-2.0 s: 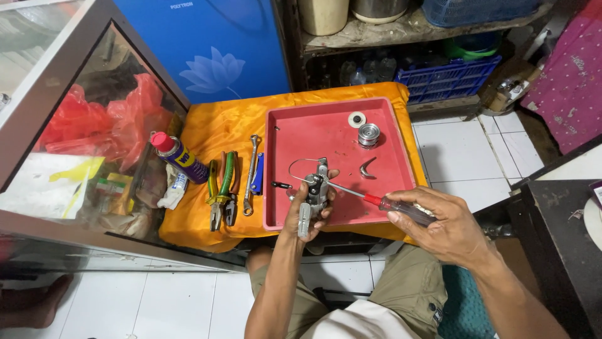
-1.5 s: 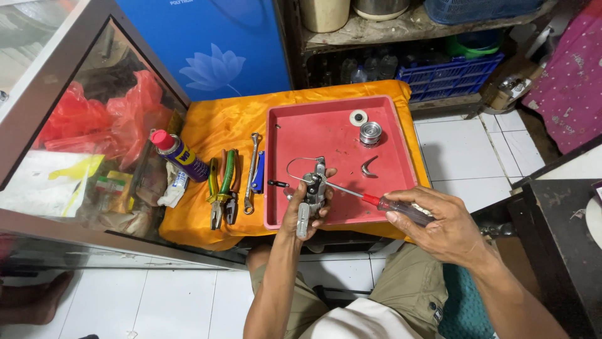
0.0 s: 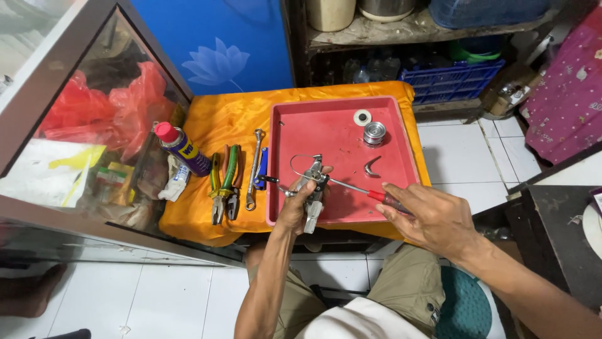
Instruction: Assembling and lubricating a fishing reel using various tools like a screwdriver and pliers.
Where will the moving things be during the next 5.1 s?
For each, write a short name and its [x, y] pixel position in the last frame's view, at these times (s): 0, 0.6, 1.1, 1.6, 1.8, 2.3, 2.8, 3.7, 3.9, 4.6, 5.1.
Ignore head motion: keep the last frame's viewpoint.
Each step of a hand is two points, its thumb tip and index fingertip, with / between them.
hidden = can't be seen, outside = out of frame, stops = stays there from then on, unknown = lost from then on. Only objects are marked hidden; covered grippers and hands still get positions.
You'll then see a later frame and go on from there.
silver spinning fishing reel: [313, 186] [313, 188] [313, 187] [311, 186] [311, 186] [311, 185] [315, 182] [332, 180] [333, 177] [340, 177] [340, 181]
red and black handled screwdriver: [378, 197] [378, 197] [377, 194] [373, 191] [373, 191] [373, 190] [374, 181] [348, 154] [347, 151] [357, 152] [357, 169]
left hand: [315, 181]/[328, 168] [311, 182]/[329, 171] [311, 181]/[327, 168] [308, 179]/[324, 167] [308, 180]/[324, 168] [308, 178]/[324, 167] [306, 175]/[331, 167] [255, 266]/[279, 262] [222, 272]/[234, 269] [235, 258]/[242, 268] [291, 197]/[308, 172]
right hand: [386, 208]/[384, 190] [382, 207]/[389, 197] [382, 207]/[395, 196] [376, 200]/[391, 197] [376, 204]/[394, 189] [377, 200]/[391, 195] [371, 200]/[370, 184] [335, 173]/[334, 170] [334, 168]/[337, 173] [343, 170]/[352, 182] [341, 179]/[345, 183]

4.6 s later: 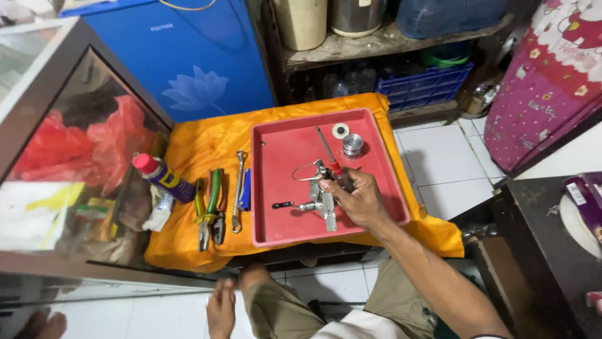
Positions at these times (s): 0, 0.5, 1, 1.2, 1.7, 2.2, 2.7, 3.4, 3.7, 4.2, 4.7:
silver spinning fishing reel: [322, 191] [321, 195] [311, 185] [303, 181] [294, 178] stops
red and black handled screwdriver: [335, 166] [336, 183] [317, 196] [335, 202] [340, 205] stops
left hand: [228, 282]/[237, 291] [275, 216]/[291, 189] [294, 185]/[309, 166] [278, 177]/[297, 168] [284, 177]/[286, 165] [287, 179]/[283, 166] [289, 183]/[274, 167] stops
right hand: [323, 184]/[333, 195] [322, 194]/[326, 197] [311, 208]/[310, 187] [338, 220]/[336, 201] [351, 218]/[346, 203] [348, 219]/[344, 204] [349, 218]/[349, 202] [351, 221]/[364, 212] [349, 218]/[364, 210] [349, 215]/[359, 214] [348, 219]/[363, 209]

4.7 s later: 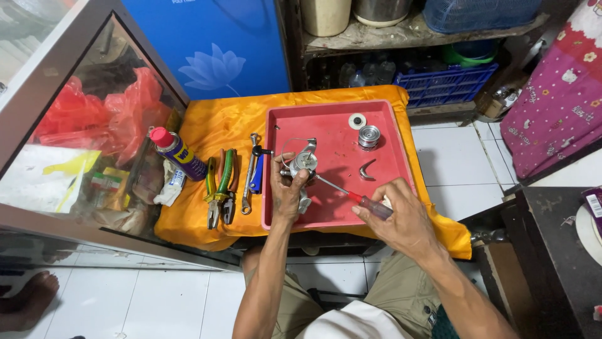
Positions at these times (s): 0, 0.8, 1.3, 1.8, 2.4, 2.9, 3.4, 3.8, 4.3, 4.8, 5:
silver spinning fishing reel: [303, 167] [301, 166] [302, 167] [301, 167] [305, 167] [306, 168] [306, 169] [286, 166] [273, 169] [307, 172] [309, 173]
red and black handled screwdriver: [356, 197] [355, 195] [355, 196] [361, 195] [331, 167] [335, 167] [335, 168] [334, 178] [326, 182] [333, 171] [331, 170]
left hand: [306, 169]/[292, 154] [306, 168]/[290, 154] [307, 168]/[290, 153] [304, 169]/[287, 155] [317, 172]/[289, 151] [319, 173]/[290, 151] [320, 174]/[288, 151] [287, 167]/[270, 151] [254, 165]/[259, 159] [301, 170]/[291, 151] [301, 174]/[287, 154]
right hand: [360, 211]/[376, 202] [357, 211]/[373, 201] [356, 209]/[368, 201] [362, 214]/[370, 205] [322, 184]/[324, 178] [327, 180]/[328, 176] [326, 184]/[328, 183] [337, 196]/[342, 194] [329, 201]/[325, 199] [317, 193]/[320, 171] [315, 192]/[318, 176]

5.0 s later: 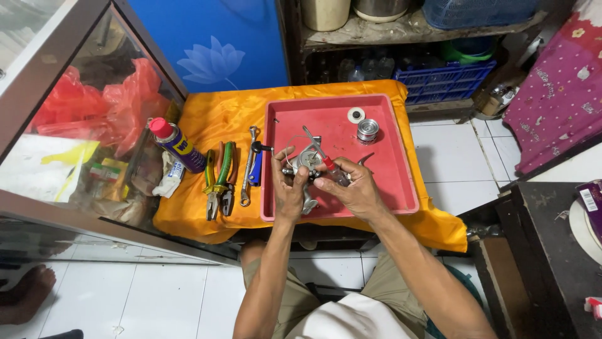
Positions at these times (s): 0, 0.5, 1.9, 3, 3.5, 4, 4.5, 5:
silver spinning fishing reel: [307, 165] [304, 165] [309, 175] [314, 179] [316, 178] [324, 186] [328, 191] [303, 165]
red and black handled screwdriver: [328, 162] [323, 165] [323, 158] [313, 149] [305, 148] [299, 154] [298, 158] [347, 160]
left hand: [299, 166]/[285, 146] [304, 168]/[282, 146] [310, 172]/[309, 156] [319, 182]/[301, 166] [322, 177]/[289, 120] [319, 168]/[324, 157] [324, 163]/[328, 159] [296, 147]/[302, 142]
right hand: [313, 183]/[316, 168] [314, 181]/[318, 170] [312, 177]/[314, 169] [303, 168]/[307, 167] [299, 168]/[302, 167] [303, 176]/[304, 169] [299, 175]/[297, 163] [354, 176]/[346, 155]

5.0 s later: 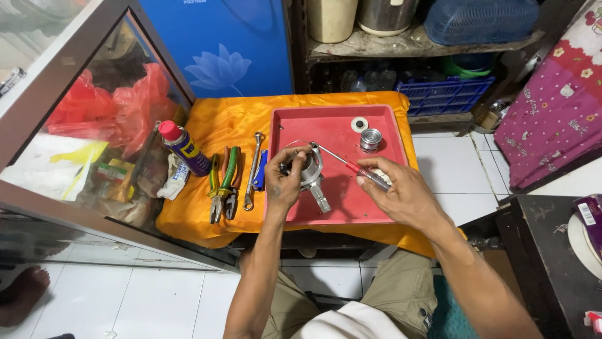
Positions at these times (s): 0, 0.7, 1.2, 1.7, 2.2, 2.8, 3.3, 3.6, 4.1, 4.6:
silver spinning fishing reel: [309, 171] [305, 175] [313, 176] [313, 178] [295, 192] [293, 195] [293, 196] [294, 195] [296, 189] [298, 188]
red and black handled screwdriver: [354, 167] [364, 174] [365, 176] [367, 180] [369, 202] [367, 201] [364, 199] [365, 199] [369, 187] [370, 183]
left hand: [303, 153]/[309, 148] [303, 151]/[307, 147] [312, 161]/[317, 160] [311, 160]/[316, 159] [290, 169]/[296, 175] [290, 174]/[294, 178] [289, 172]/[294, 177] [291, 173]/[295, 177] [297, 169]/[303, 171] [302, 164]/[308, 167]
right hand: [360, 183]/[353, 162] [375, 194]/[370, 175] [374, 196]/[370, 179] [374, 198]/[372, 182] [380, 212]/[375, 198] [378, 211]/[371, 198] [377, 208]/[368, 195] [380, 207]/[370, 195] [378, 198]/[376, 182] [382, 194]/[385, 182]

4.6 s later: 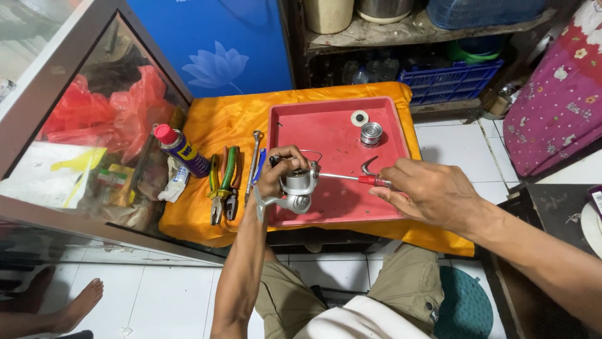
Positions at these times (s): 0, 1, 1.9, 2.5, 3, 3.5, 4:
left hand: [299, 161]/[306, 165] [307, 164]/[318, 166] [306, 164]/[317, 165] [308, 166]/[319, 168] [308, 167]/[319, 169] [307, 168]/[318, 170] [301, 167]/[313, 169]
right hand: [380, 191]/[384, 178] [384, 188]/[364, 177] [383, 190]/[384, 189] [383, 190]/[387, 175] [379, 188]/[388, 190] [382, 187]/[394, 186] [375, 194]/[388, 185]

